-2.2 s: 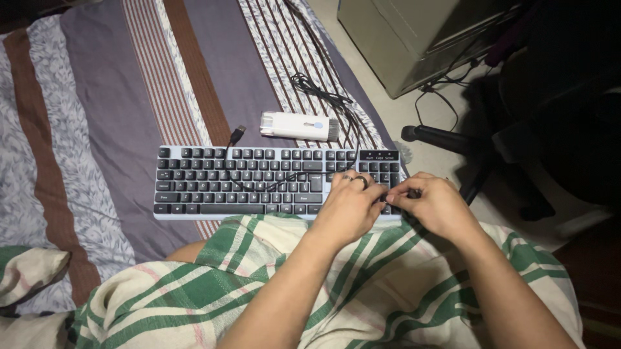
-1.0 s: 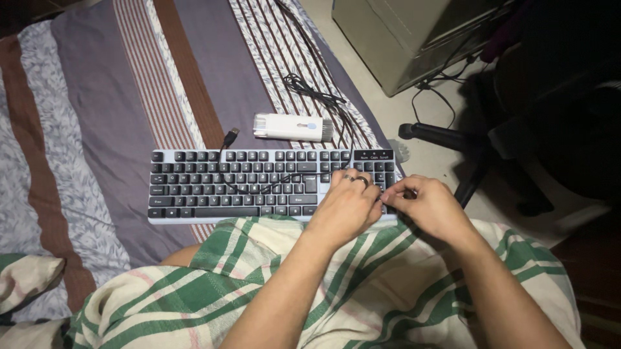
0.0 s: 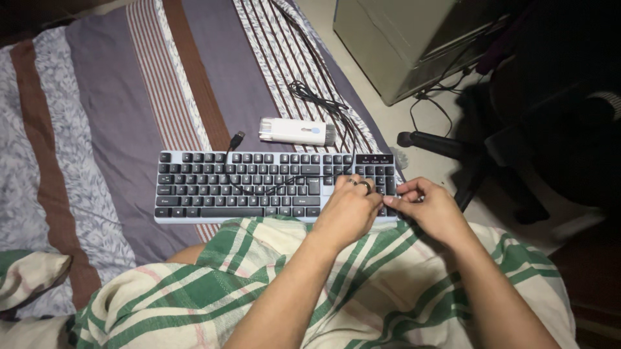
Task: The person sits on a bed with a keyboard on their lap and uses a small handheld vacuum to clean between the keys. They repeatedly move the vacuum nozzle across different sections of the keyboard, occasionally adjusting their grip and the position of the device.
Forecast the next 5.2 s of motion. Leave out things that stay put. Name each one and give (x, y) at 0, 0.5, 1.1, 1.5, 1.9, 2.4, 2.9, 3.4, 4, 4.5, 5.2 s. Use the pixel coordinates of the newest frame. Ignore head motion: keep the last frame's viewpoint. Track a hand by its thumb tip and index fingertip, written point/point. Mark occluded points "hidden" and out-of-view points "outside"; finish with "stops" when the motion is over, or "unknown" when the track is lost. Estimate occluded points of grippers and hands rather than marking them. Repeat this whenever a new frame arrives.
pale blue ring keycap puller: hidden hidden hidden (405, 193) (411, 199) (395, 205) (388, 208) stops
left hand: (380, 208)/(379, 204) (380, 206)/(378, 204) (384, 214)/(380, 206) (376, 221)/(380, 208) (380, 218)/(376, 215) (383, 220)/(376, 207) stops
right hand: (389, 202)/(402, 195) (386, 204)/(402, 201) (415, 188)/(411, 199) (412, 197)/(406, 192) (409, 201)/(403, 187) (400, 212)/(398, 202) (396, 213)/(395, 205) (390, 215)/(395, 208) (394, 227)/(395, 196) (390, 215)/(392, 201) (391, 213)/(398, 207)

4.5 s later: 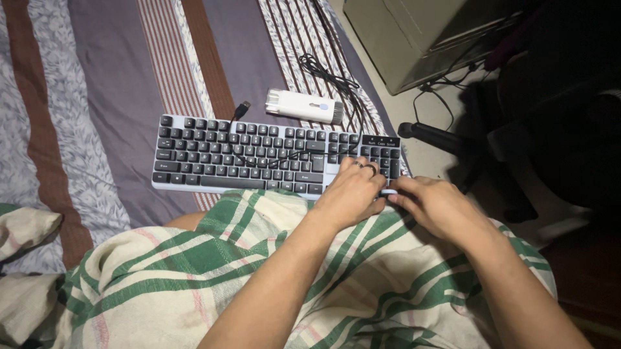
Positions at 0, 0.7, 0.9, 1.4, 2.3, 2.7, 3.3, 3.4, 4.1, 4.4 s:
black and pale blue keyboard: (278, 160) (277, 160) (274, 160) (277, 161) (265, 165) (268, 164) (278, 163) stops
white handheld cleaning brush: (304, 107) (304, 107) (304, 107) (304, 107) (290, 111) (300, 101) (433, 185) (417, 203) (412, 212) (406, 200)
pale blue ring keycap puller: (388, 192) (388, 191) (391, 187) (395, 185) hidden hidden (380, 168) (382, 167) (382, 163) (382, 161)
black keycap: hidden hidden hidden (381, 189) hidden hidden (368, 175) (369, 174) stops
left hand: (383, 205)/(380, 186) (385, 204)/(382, 185) (388, 204)/(383, 186) (389, 198)/(383, 186) (367, 192)/(376, 162) (375, 193)/(367, 179) (375, 181)/(371, 167) (375, 181)/(371, 166) (378, 179)/(373, 165) (378, 176)/(372, 163)
right hand: (392, 198)/(395, 184) (393, 195)/(400, 191) (394, 190)/(400, 186) (402, 195)/(402, 178) (321, 131)/(309, 97) (314, 126)/(316, 88) (420, 203)/(435, 173) (406, 217)/(421, 188) (400, 225)/(412, 192) (393, 212)/(406, 181)

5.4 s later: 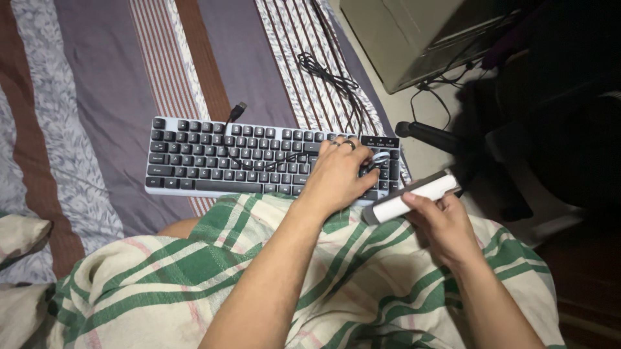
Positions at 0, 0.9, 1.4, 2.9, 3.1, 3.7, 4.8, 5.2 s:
white handheld cleaning brush: (411, 198) (402, 203) (403, 197) (420, 188) (403, 196) (408, 201) (401, 193) (414, 194)
right hand: (411, 196)/(407, 192) (391, 218)/(401, 183) (391, 214)/(401, 181) (408, 207)/(420, 173) (391, 212)/(401, 178) (395, 217)/(405, 181) (389, 208)/(403, 177) (404, 209)/(417, 174)

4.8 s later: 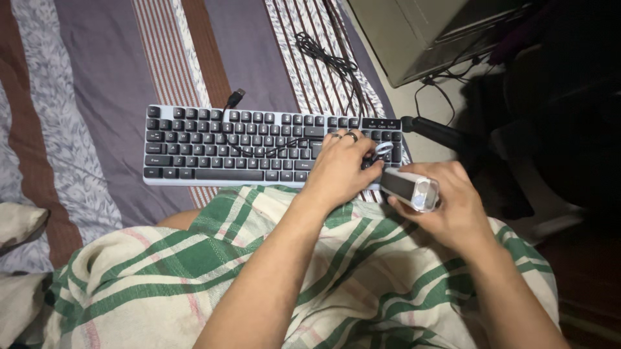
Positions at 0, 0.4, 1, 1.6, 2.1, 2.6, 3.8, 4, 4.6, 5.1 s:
white handheld cleaning brush: (407, 187) (421, 189) (458, 182) (374, 229) (385, 230) stops
pale blue ring keycap puller: (382, 149) (383, 149) (382, 151) (387, 154) (397, 164) (414, 159) (424, 169) (424, 172) (442, 177) (430, 174)
black keycap: (369, 160) (367, 161) (368, 161) (374, 162) (383, 172) (405, 167) (398, 166) (397, 163) (401, 165) (399, 172)
left hand: (381, 165)/(373, 150) (380, 164)/(373, 150) (380, 165)/(373, 151) (383, 170)/(377, 155) (388, 184)/(384, 167) (404, 181)/(397, 165) (397, 175)/(393, 164) (396, 171)/(393, 160) (398, 176)/(394, 161) (394, 180)/(396, 164)
right hand: (393, 202)/(408, 170) (408, 204)/(423, 168) (435, 206)/(448, 172) (386, 257)/(367, 216) (402, 179)/(400, 156) (417, 161)/(418, 149) (433, 169)/(431, 160) (445, 163)/(433, 153) (418, 174)/(414, 170) (402, 174)/(407, 176)

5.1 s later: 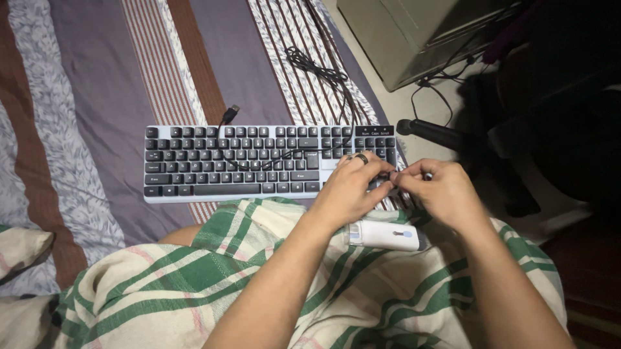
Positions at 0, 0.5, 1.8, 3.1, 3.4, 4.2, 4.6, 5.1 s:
pale blue ring keycap puller: (427, 177) hidden (422, 181) hidden hidden hidden (423, 199) (406, 150)
black keycap: (393, 177) (384, 189) (391, 178) (391, 181) (394, 180) hidden hidden hidden
left hand: (390, 185)/(392, 170) (368, 180)/(380, 164) (379, 189)/(381, 179) (383, 187)/(382, 182) (382, 188)/(379, 177) (372, 156)/(370, 140) (371, 161)/(366, 151) (373, 161)/(369, 150)
right hand: (399, 179)/(404, 180) (385, 192)/(398, 192) (402, 179)/(405, 179) (384, 187)/(403, 182) (411, 177)/(410, 182) (397, 177)/(397, 194) (420, 185)/(404, 195) (401, 146)/(398, 141)

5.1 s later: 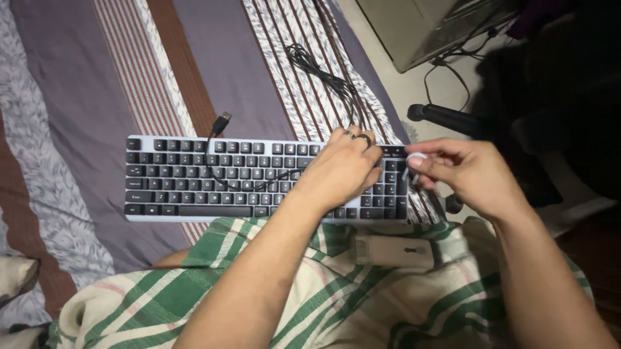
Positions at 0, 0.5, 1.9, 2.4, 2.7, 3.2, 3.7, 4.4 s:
white handheld cleaning brush: (396, 252) (396, 252) (396, 252) (396, 252) (396, 252) (396, 252) (375, 250) (399, 165)
pale blue ring keycap puller: (415, 163) (389, 161) (382, 161) (379, 161) (381, 159) (382, 157) (374, 146) (368, 135)
left hand: (378, 174)/(373, 160) (379, 176)/(373, 163) (379, 177)/(374, 160) (379, 171)/(376, 159) (381, 169)/(377, 157) (381, 171)/(374, 153) (372, 159)/(366, 142) (369, 148)/(361, 131)
right hand: (410, 160)/(406, 151) (396, 164)/(398, 152) (388, 168)/(396, 157) (391, 171)/(394, 161) (392, 169)/(395, 160) (415, 190)/(412, 151) (381, 282)/(373, 233) (387, 185)/(401, 147)

